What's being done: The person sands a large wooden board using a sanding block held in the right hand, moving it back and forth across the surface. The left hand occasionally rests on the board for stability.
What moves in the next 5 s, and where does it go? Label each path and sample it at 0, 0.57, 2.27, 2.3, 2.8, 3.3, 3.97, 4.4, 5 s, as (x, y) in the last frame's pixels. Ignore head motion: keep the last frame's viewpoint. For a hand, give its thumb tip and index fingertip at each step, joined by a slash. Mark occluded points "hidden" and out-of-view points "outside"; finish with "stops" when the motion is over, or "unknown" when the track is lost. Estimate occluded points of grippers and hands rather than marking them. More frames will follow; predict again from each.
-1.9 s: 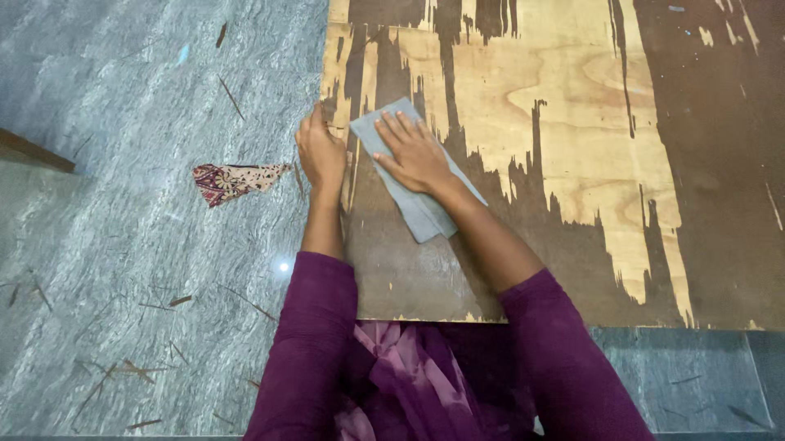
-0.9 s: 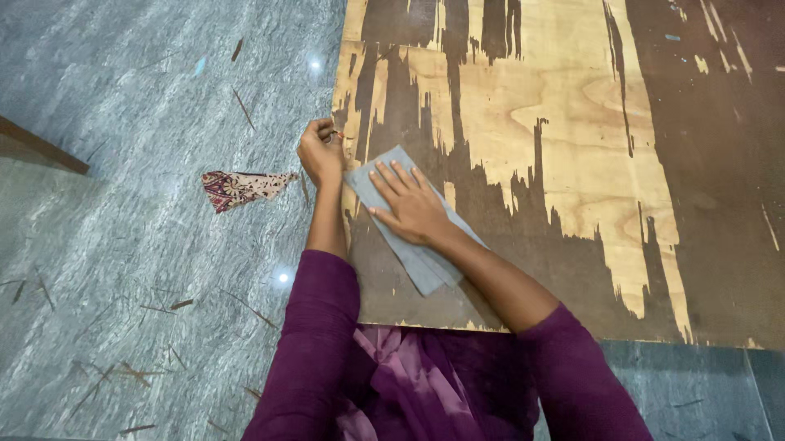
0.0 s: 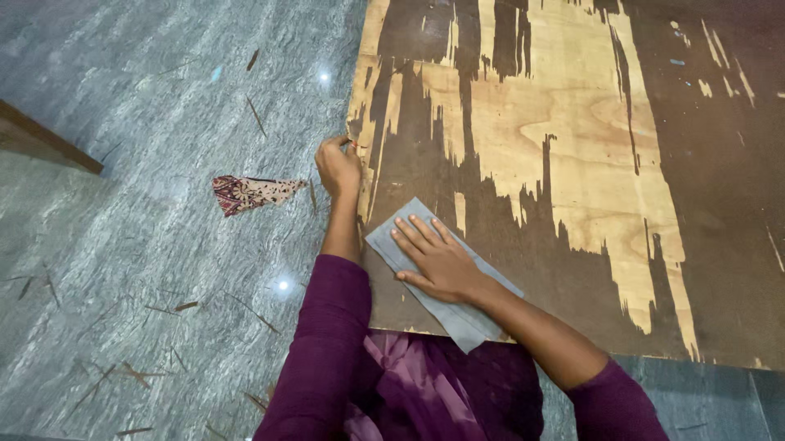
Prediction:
grey folded sanding sheet: (444, 276) (451, 213) (422, 242) (425, 240) (454, 208) (432, 218) (405, 243) (458, 188) (401, 229)
right hand: (398, 277)/(395, 231) (415, 194)/(426, 160) (385, 244)/(373, 206) (386, 238)/(373, 203) (412, 190)/(415, 155) (399, 215)/(384, 186) (387, 257)/(365, 227) (436, 165)/(434, 135) (382, 239)/(359, 210)

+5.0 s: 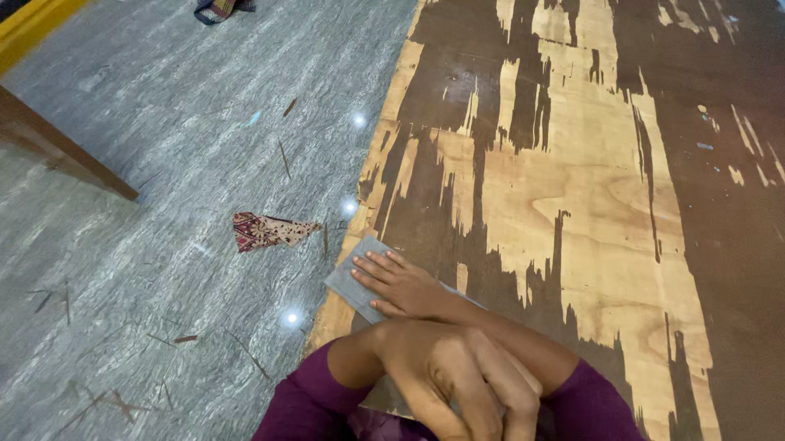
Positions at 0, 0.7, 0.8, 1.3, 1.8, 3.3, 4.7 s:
grey folded sanding sheet: (392, 294) (426, 266) (418, 283) (429, 342) (446, 295) (405, 362) (448, 261)
left hand: outside outside outside (443, 356)/(444, 298) (468, 302)/(459, 259) (425, 369)/(416, 317) (472, 267)/(458, 228)
right hand: (371, 302)/(353, 270) (400, 251)/(408, 217) (395, 287)/(397, 248) (539, 225)/(515, 214) (621, 228)/(585, 213) (613, 226)/(581, 214) (612, 223)/(581, 213)

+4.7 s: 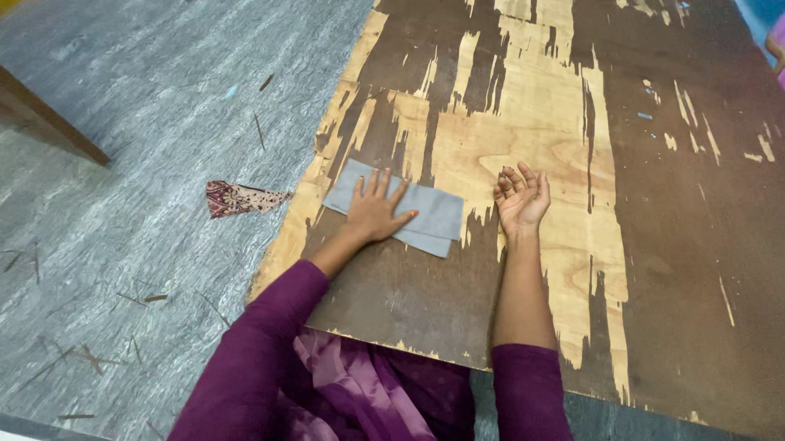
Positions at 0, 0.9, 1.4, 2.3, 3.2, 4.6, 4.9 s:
grey folded sanding sheet: (395, 208) (378, 201) (458, 294) (369, 182) (363, 212) (441, 275) (423, 300)
left hand: (415, 213)/(405, 178) (401, 205)/(390, 172) (475, 332)/(490, 300) (390, 185)/(376, 154) (385, 215)/(371, 177) (455, 290)/(466, 253) (430, 315)/(448, 277)

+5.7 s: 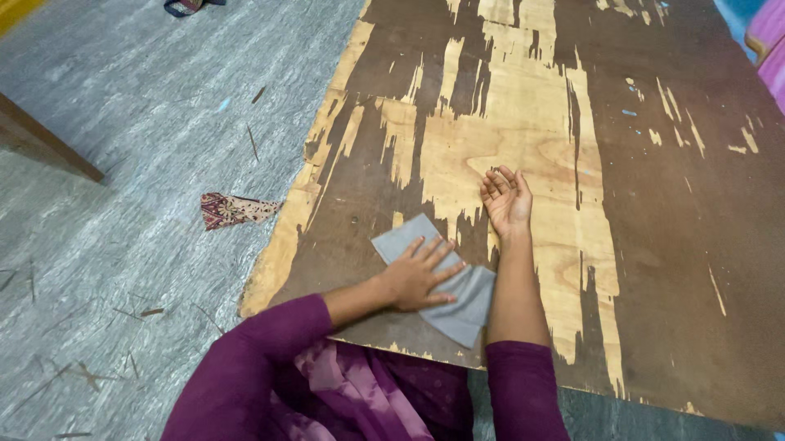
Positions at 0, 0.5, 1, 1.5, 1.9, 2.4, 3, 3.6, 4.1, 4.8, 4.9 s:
grey folded sanding sheet: (437, 279) (373, 227) (345, 252) (348, 256) (378, 202) (367, 261) (430, 271) (345, 205) (426, 289) (406, 323) (404, 295)
left hand: (453, 300)/(464, 262) (389, 233)/(390, 197) (366, 258)/(354, 218) (368, 260)/(355, 219) (399, 208)/(391, 177) (380, 274)/(383, 232) (442, 284)/(454, 249) (365, 206)/(356, 173) (443, 309)/(456, 269) (251, 164)/(283, 158) (263, 169)/(291, 166)
right hand: (520, 171)/(502, 169) (519, 173)/(502, 171) (518, 171)/(501, 169) (518, 170)/(500, 169) (519, 167)/(502, 167) (518, 169)/(501, 167) (518, 170)/(501, 168) (516, 170)/(498, 169) (516, 171)/(500, 169) (360, 308)/(363, 262) (368, 277)/(368, 240)

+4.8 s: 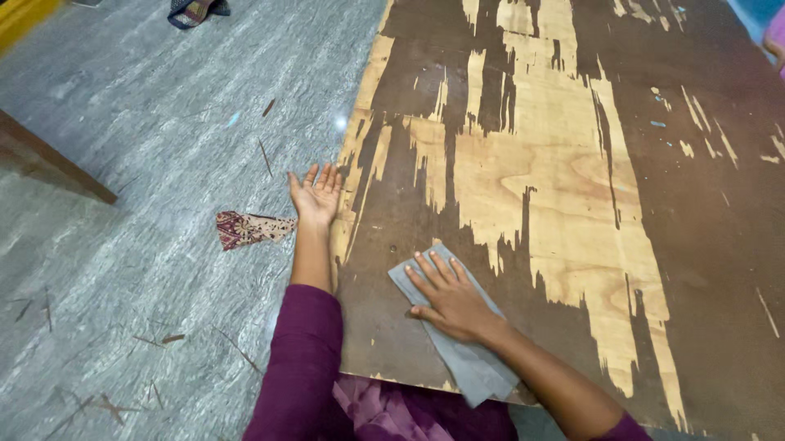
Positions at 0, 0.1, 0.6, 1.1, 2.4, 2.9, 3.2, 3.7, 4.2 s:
grey folded sanding sheet: (456, 326) (451, 299) (420, 216) (408, 319) (404, 251) (414, 263) (402, 209) (424, 314) (420, 301)
left hand: (287, 170)/(316, 162) (298, 175)/(325, 170) (299, 171)/(315, 167) (297, 154)/(311, 153) (303, 154)/(306, 144) (316, 145)/(325, 140) (331, 139)/(345, 142) (358, 149)/(358, 150) (362, 149)/(358, 150)
right hand: (410, 312)/(408, 266) (414, 281)/(411, 243) (381, 191)/(394, 161) (359, 331)/(344, 296) (357, 239)/(361, 200) (370, 256)/(364, 222) (362, 184)/(374, 155) (376, 317)/(369, 273) (371, 308)/(377, 259)

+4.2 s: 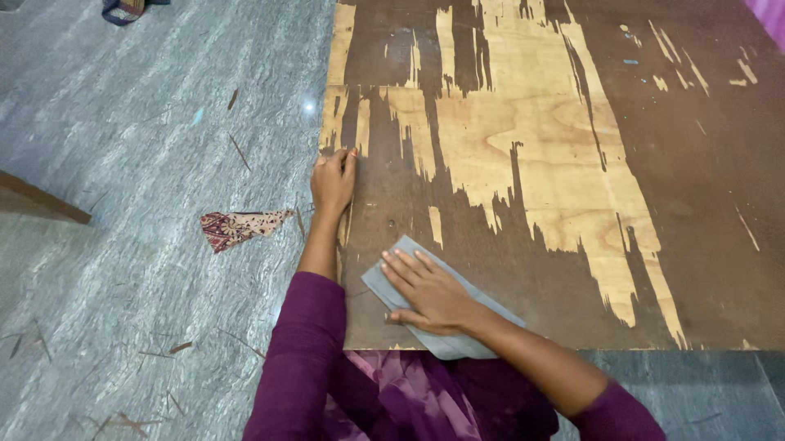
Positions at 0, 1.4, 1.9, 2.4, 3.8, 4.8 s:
grey folded sanding sheet: (439, 301) (412, 232) (476, 210) (490, 202) (412, 269) (409, 276)
left hand: (354, 153)/(349, 154) (346, 155)/(349, 162) (421, 191)/(418, 187) (494, 245)/(496, 232) (312, 153)/(312, 155) (303, 153)/(294, 154)
right hand: (391, 317)/(388, 265) (368, 214)/(370, 179) (496, 173)/(470, 167) (517, 169)/(489, 157) (371, 299)/(348, 273) (378, 291)/(354, 267)

